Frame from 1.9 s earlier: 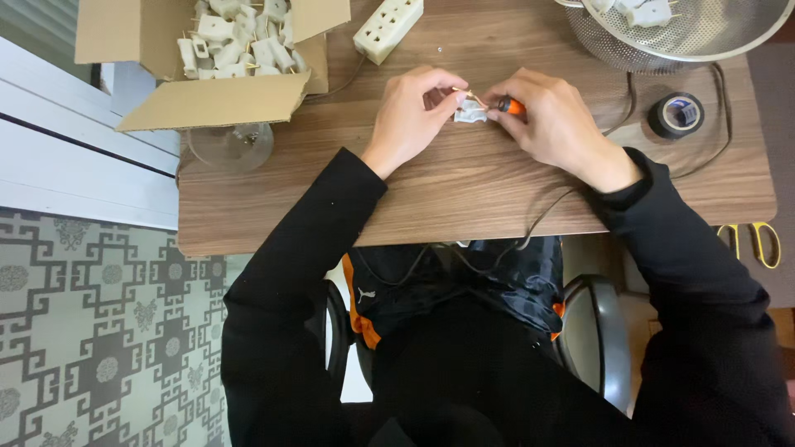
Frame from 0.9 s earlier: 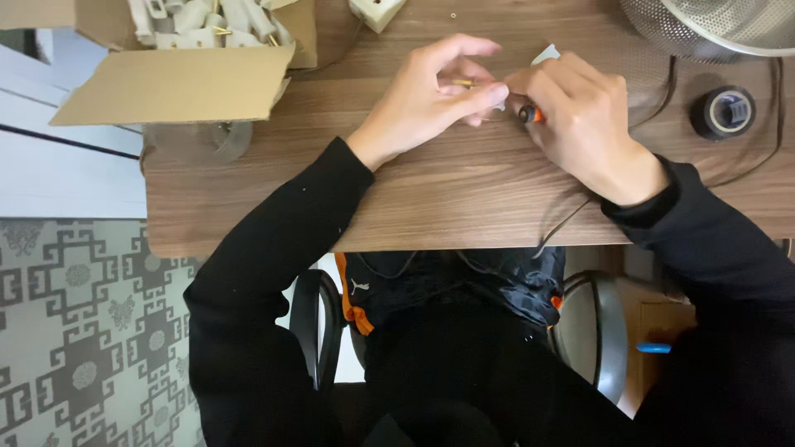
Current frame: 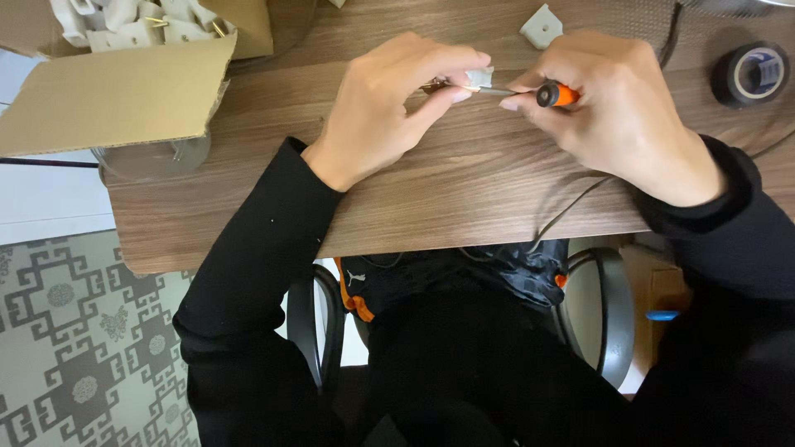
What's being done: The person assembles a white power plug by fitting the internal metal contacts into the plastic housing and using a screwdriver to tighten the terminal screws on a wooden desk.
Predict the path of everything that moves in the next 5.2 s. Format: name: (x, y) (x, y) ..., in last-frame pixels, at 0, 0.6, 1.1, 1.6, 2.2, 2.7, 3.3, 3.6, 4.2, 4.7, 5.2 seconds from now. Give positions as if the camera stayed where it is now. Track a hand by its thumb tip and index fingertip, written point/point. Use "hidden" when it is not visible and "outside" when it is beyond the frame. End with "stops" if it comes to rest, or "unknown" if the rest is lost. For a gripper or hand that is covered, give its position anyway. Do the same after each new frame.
orange screwdriver: (565, 96) (564, 76) (566, 72) (565, 75) (569, 75) (577, 71) (544, 95) (551, 84) (542, 76) stops
brass plug pin: (435, 83) (437, 61) (450, 53) (452, 60) (451, 65) (453, 65) (458, 69) (458, 79) (447, 78) stops
brass plug pin: (432, 89) (436, 71) (452, 67) (451, 78) (456, 84) (452, 90) (446, 98) (444, 101) hidden hidden hidden
left hand: (461, 82)/(483, 67) (453, 84)/(462, 25) (442, 65)/(442, 60) (444, 75)/(437, 79) (444, 88)/(447, 95) (467, 90)/(466, 59) (456, 72)/(457, 39) (448, 72)/(451, 59) (449, 77)/(447, 75) (446, 76)/(445, 84) (448, 80)/(442, 86)
right hand: (504, 103)/(531, 94) (516, 77)/(537, 74) (528, 73)/(551, 72) (531, 74)/(559, 79) (534, 73)/(548, 69) (534, 67)/(523, 67) (517, 66)/(491, 70) (495, 85)/(484, 83) (494, 67)/(485, 68) (539, 63)/(484, 63) (514, 62)/(493, 67)

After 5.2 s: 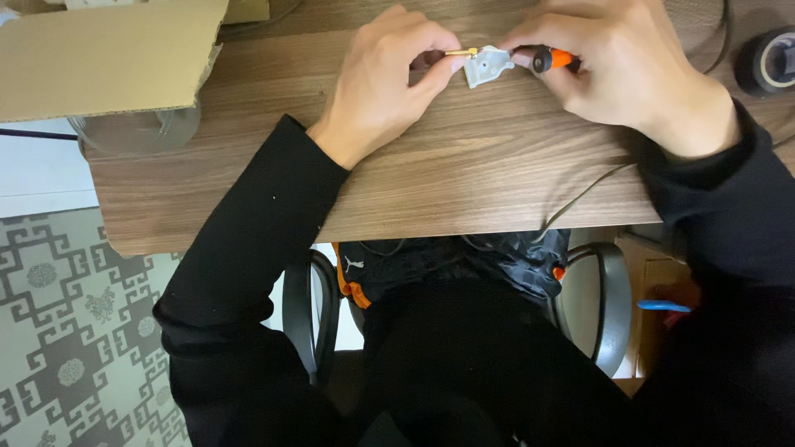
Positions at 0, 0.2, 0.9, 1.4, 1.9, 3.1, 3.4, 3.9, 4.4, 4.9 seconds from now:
orange screwdriver: (560, 57) (557, 58) (530, 59) (555, 47) (520, 89) (519, 122) (521, 122) (536, 110) (543, 94) (546, 94)
dark power cord: (589, 187) (588, 187) (584, 190) (583, 189) (583, 190) (577, 196) (576, 199) (579, 196) stops
brass plug pin: (461, 52) (460, 52) (462, 52) (480, 57) (478, 54) (485, 58) (475, 61) (476, 61) (480, 58) (482, 58)
brass plug pin: hidden hidden hidden hidden (468, 83) (480, 87) (478, 89) (481, 87) (482, 84) (486, 80)
left hand: (461, 57)/(453, 63) (461, 54)/(447, 65) (457, 56)/(440, 71) (461, 55)/(448, 62) (467, 57)/(453, 64) (468, 59)/(462, 65) (473, 60)/(473, 58) (476, 85)/(467, 90) (475, 73)/(473, 79) (470, 71)/(459, 93)
right hand: (531, 40)/(509, 44) (544, 40)/(508, 44) (474, 50)/(466, 49) (500, 50)/(495, 52) (509, 69)/(487, 72) (529, 78)/(499, 76) (536, 86)/(497, 80) (537, 79)/(499, 79) (500, 94)/(489, 81) (521, 78)/(496, 75)

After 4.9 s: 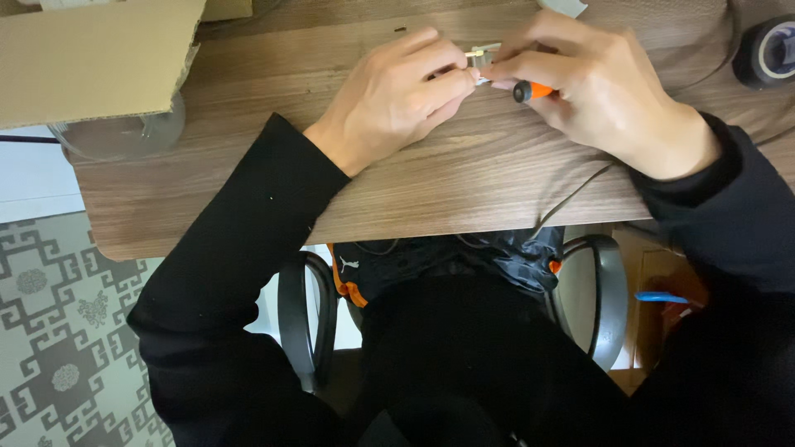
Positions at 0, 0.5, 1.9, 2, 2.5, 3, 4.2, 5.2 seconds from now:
orange screwdriver: (540, 89) (540, 94) (536, 106) (536, 103) (544, 81) (559, 68) (574, 60) (541, 92)
left hand: (462, 67)/(451, 90) (446, 68)/(452, 89) (464, 61)/(452, 77) (461, 56)/(450, 80) (450, 72)/(452, 88) (447, 71)/(454, 88) (477, 63)/(463, 76) (480, 73)/(480, 71)
right hand: (515, 73)/(489, 71) (516, 71)/(500, 78) (554, 65)/(495, 67) (561, 63)/(499, 69) (504, 73)/(506, 53) (512, 63)/(510, 48) (536, 56)/(533, 52) (541, 61)/(501, 57)

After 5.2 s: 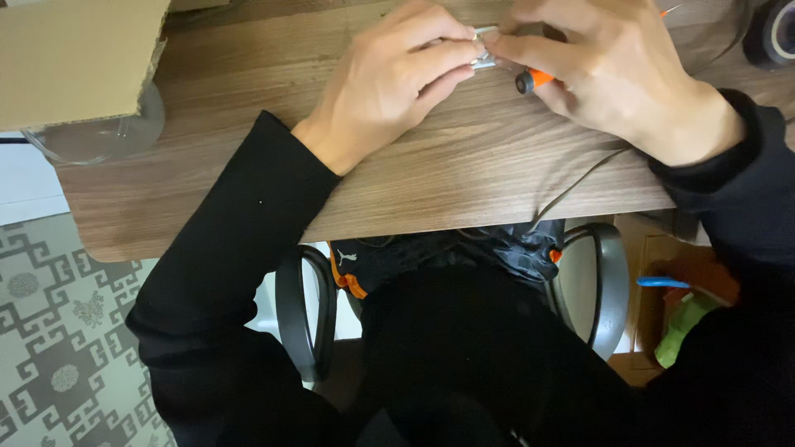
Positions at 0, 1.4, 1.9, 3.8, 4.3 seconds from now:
orange screwdriver: (540, 78) (545, 63) (532, 29) hidden (654, 16)
white plug housing base: (486, 48) (486, 47) (486, 54) (487, 48) (474, 61)
white plug cover half: hidden hidden hidden (515, 29) (491, 45)
left hand: (474, 61)/(475, 58) (449, 50)/(453, 70) (460, 56)/(450, 72) (456, 54)/(455, 66) (464, 56)/(457, 67)
right hand: (541, 44)/(497, 41) (502, 51)/(490, 42) (496, 50)/(500, 43) (504, 53)/(504, 30) (487, 58)/(495, 35)

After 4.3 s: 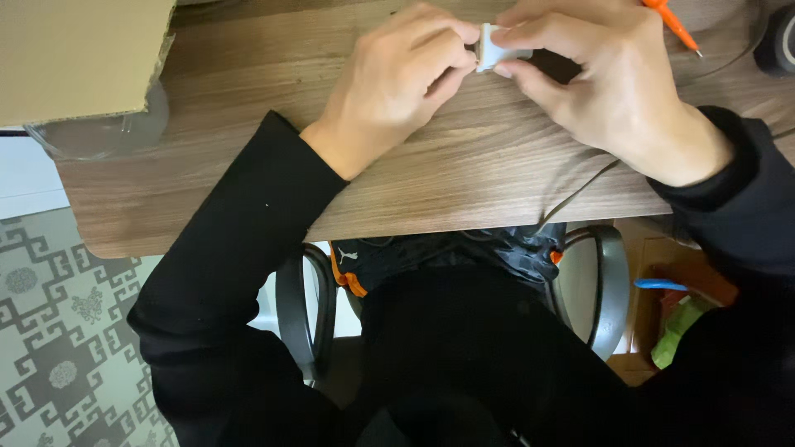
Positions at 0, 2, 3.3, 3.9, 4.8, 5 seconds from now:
white plug housing base: (482, 62) (483, 65) (520, 81) (514, 107) (507, 48) (500, 50)
white plug cover half: (499, 46) (497, 42) (521, 64) (515, 95) (520, 40) (513, 42)
dark power cord: (583, 186) (578, 188) (576, 195) stops
brass plug pin: hidden (465, 36) (531, 74) (518, 109) hidden hidden
brass plug pin: hidden (466, 60) (495, 73) (487, 111) hidden hidden
left hand: (471, 57)/(464, 67) (477, 66)/(463, 31) (507, 75)/(512, 46) (489, 84)/(499, 79) (520, 89)/(511, 17) (515, 81)/(507, 15)
right hand: (494, 59)/(503, 36) (498, 51)/(498, 62) (534, 86)/(543, 47) (511, 122)/(515, 61) (505, 65)/(537, 31) (502, 77)/(527, 35)

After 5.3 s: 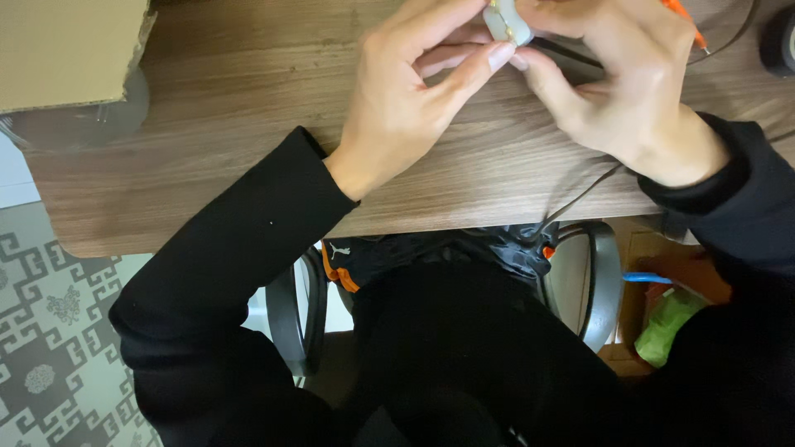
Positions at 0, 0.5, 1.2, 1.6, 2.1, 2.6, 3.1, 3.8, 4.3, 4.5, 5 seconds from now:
white plug housing base: (498, 24) (506, 26) (504, 30) (507, 34) (521, 31) (540, 58) (529, 60) (505, 24) (522, 74) (522, 103) (509, 62)
white plug cover half: (515, 19) (525, 20) (522, 28) (525, 33) (533, 42) (546, 66) (535, 75) (520, 33) (539, 66) (537, 94) (517, 45)
left hand: (506, 50)/(512, 10) (512, 55)/(509, 2) (511, 56)/(508, 4) (506, 62)/(505, 12) (518, 66)/(518, 6) (524, 58)/(545, 32) (535, 81)/(529, 22) (511, 65)/outside (533, 92)/(535, 14) (530, 93)/(539, 79) (493, 65)/(489, 47)
right hand: (513, 50)/(528, 13) (529, 37)/(527, 11) (519, 57)/(527, 18) (513, 68)/(537, 30) (517, 67)/(562, 9) (540, 67)/(545, 33) (525, 70)/(547, 36) (502, 45)/(527, 3) (539, 102)/(520, 35) (529, 113)/(501, 91) (520, 58)/(502, 15)

